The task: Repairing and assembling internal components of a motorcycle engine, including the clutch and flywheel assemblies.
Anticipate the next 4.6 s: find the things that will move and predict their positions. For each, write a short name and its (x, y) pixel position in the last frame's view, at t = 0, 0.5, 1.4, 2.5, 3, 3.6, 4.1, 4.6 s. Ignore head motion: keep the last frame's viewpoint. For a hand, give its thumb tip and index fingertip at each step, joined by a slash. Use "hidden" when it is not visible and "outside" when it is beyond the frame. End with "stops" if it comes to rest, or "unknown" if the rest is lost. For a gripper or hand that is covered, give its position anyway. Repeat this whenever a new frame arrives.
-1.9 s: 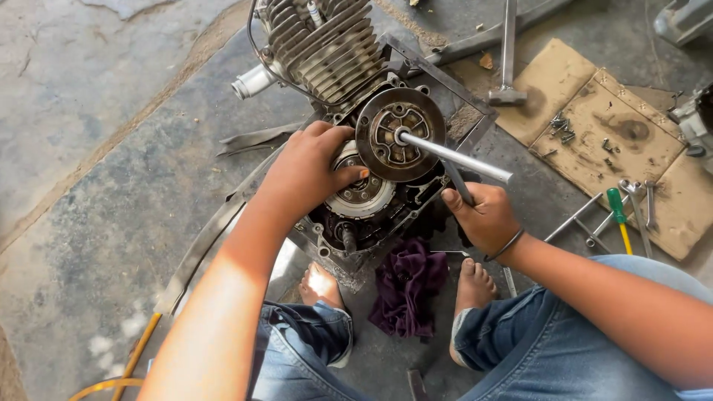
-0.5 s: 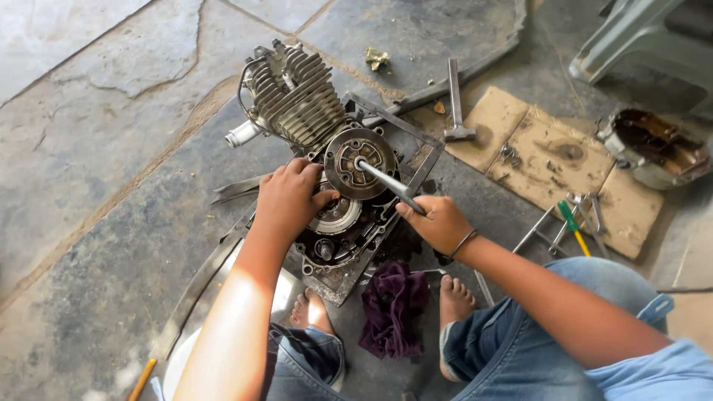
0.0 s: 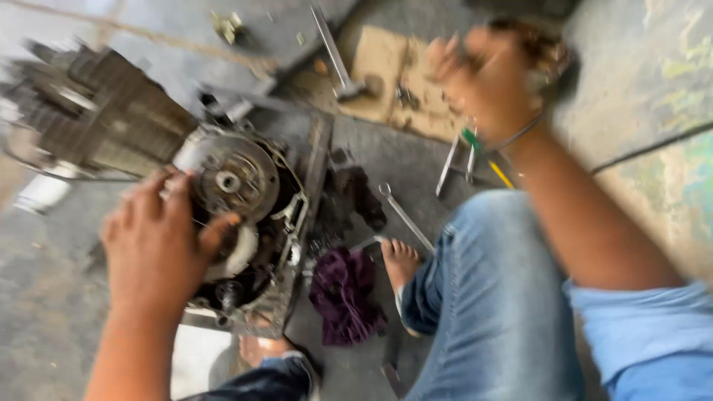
small T-handle socket wrench: (388, 186) (454, 205) hidden hidden (416, 253) stops
long yellow screwdriver with green handle: (498, 173) (498, 173) hidden hidden (343, 236) (356, 182) (369, 156) (377, 153)
left hand: (229, 215)/(174, 170) (213, 248)/(171, 204) (276, 273)/(231, 224) (222, 229)/(153, 198) (196, 244)/(139, 219) (201, 239)/(147, 210) (202, 235)/(148, 204) (201, 235)/(143, 203)
right hand: (437, 50)/(440, 78) (462, 212)/(470, 218) (410, 215)/(418, 203) unknown

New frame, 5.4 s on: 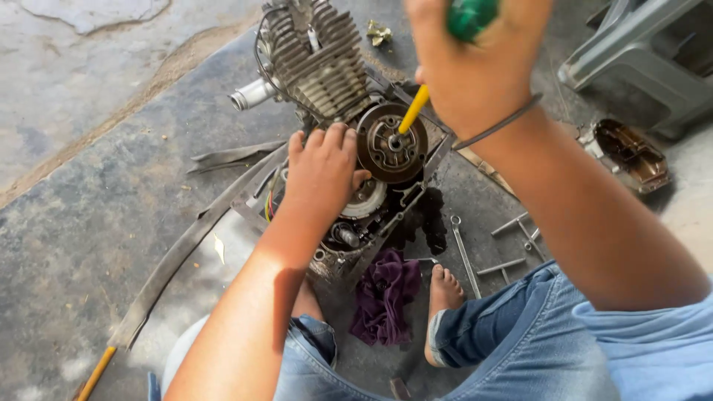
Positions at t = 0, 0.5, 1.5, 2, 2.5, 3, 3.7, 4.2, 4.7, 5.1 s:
long yellow screwdriver with green handle: (419, 102) (419, 95) (398, 87) (412, 111) (512, 194) (464, 226) (404, 246) (353, 303) stops
round ribbed metal insert: (394, 143) (394, 143) (394, 143) (394, 143) (394, 143) (394, 143) (367, 117) (400, 298) stops
left hand: (363, 176)/(348, 129) (365, 172)/(356, 126) (414, 113)/(400, 109) (422, 124)/(405, 112) (433, 182)/(430, 158) (350, 153)/(334, 127) (369, 130)/(358, 99) unknown
right hand: (415, 1)/(425, 7) outside (404, 11)/outside outside/(469, 2) outside/(694, 288) (578, 335)/(570, 330) (420, 297)/(444, 240) (396, 340)/(410, 323) (378, 300)/(378, 299) (385, 291)/(386, 292)

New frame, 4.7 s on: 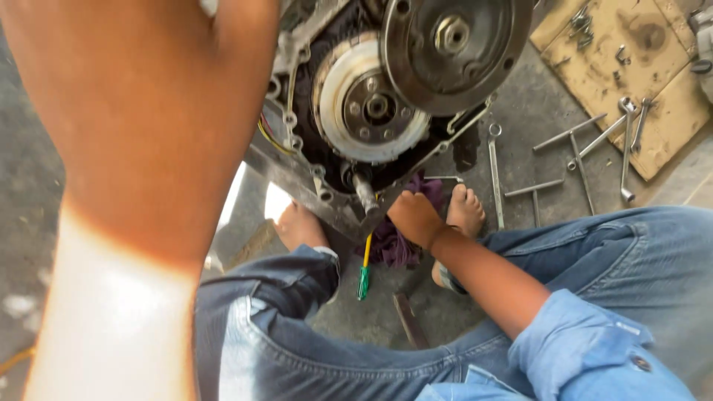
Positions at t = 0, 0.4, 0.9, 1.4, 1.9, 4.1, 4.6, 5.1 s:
left hand: (210, 2)/outside outside outside outside outside unknown
right hand: (396, 213)/(396, 211) (404, 200)/(405, 201) (404, 202)/(397, 195) (392, 213)/(392, 202) (523, 146)/(485, 130) (533, 125)/(546, 109) (509, 149)/(521, 135) (498, 115)/(469, 127)

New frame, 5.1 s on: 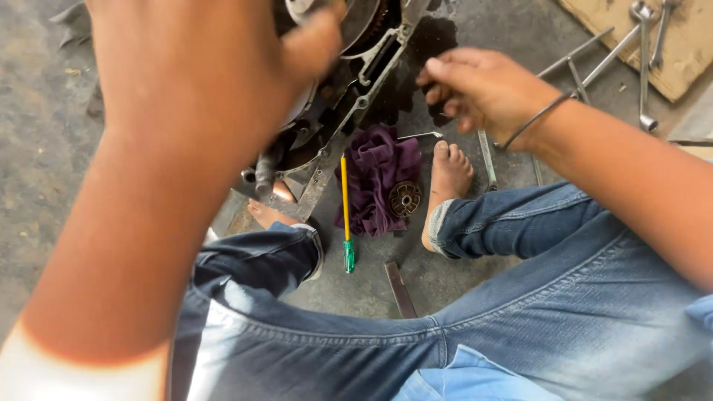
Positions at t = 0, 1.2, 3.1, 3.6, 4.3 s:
long double-ended ring spanner: (486, 150) (486, 150) (486, 150) (493, 125) outside
small round metal bearing: hidden hidden (617, 3) (610, 26) (610, 26)
right hand: (437, 66)/(422, 84) (414, 203)/(445, 147) (584, 54)/(583, 57) (470, 126)/(488, 127) outside

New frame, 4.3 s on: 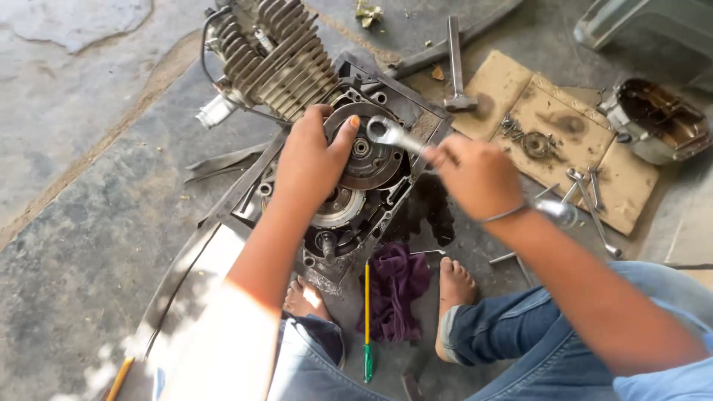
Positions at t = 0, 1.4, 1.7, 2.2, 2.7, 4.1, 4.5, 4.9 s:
long double-ended ring spanner: (474, 173) (454, 196) (437, 199) (449, 194) hidden (462, 85) (461, 173) (408, 222)
dark round flywheel rotor: (363, 147) (367, 159) (362, 158) (366, 176) (376, 181) (367, 149) stops
left hand: (353, 123)/(327, 112) (350, 102)/(333, 124) (351, 103)/(330, 128) (369, 128)/(340, 146) (374, 125)/(360, 130) (322, 149)/(301, 134) (322, 151)/(304, 135) (329, 144)/(308, 127)
right hand: (431, 149)/(443, 155) (396, 179)/(418, 187) (414, 203)/(425, 189) (455, 205)/(446, 196) unknown

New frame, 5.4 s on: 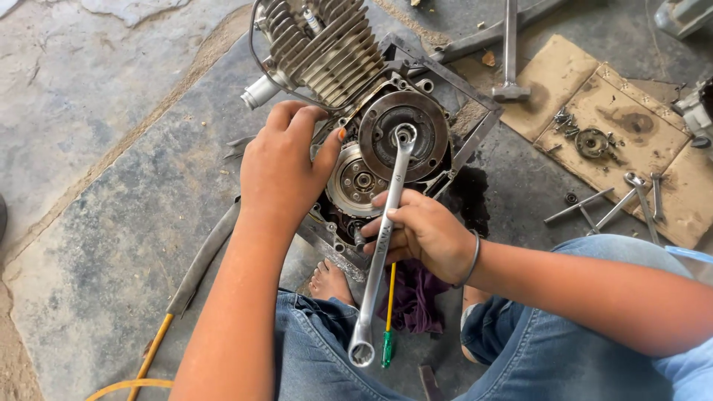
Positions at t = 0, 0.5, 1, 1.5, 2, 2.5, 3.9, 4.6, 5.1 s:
long double-ended ring spanner: (383, 239) (484, 192) (451, 161) (395, 245) (399, 231) (492, 153) (377, 245) (403, 240) (452, 211)
left hand: (338, 135)/(320, 117) (338, 136)/(316, 118) (359, 135)/(338, 118) (401, 142)/(368, 125) (396, 143)/(375, 125) (373, 139)/(341, 101) (333, 135)/(314, 122) (335, 140)/(317, 127) (344, 140)/(323, 127)
right hand: (392, 209)/(374, 204) (447, 184)/(446, 193) (451, 138)/(441, 151) (386, 194)/(377, 208) (395, 183)/(387, 200) (430, 155)/(460, 142) (389, 185)/(382, 199) (393, 167)/(388, 189) (414, 161)/(423, 185)

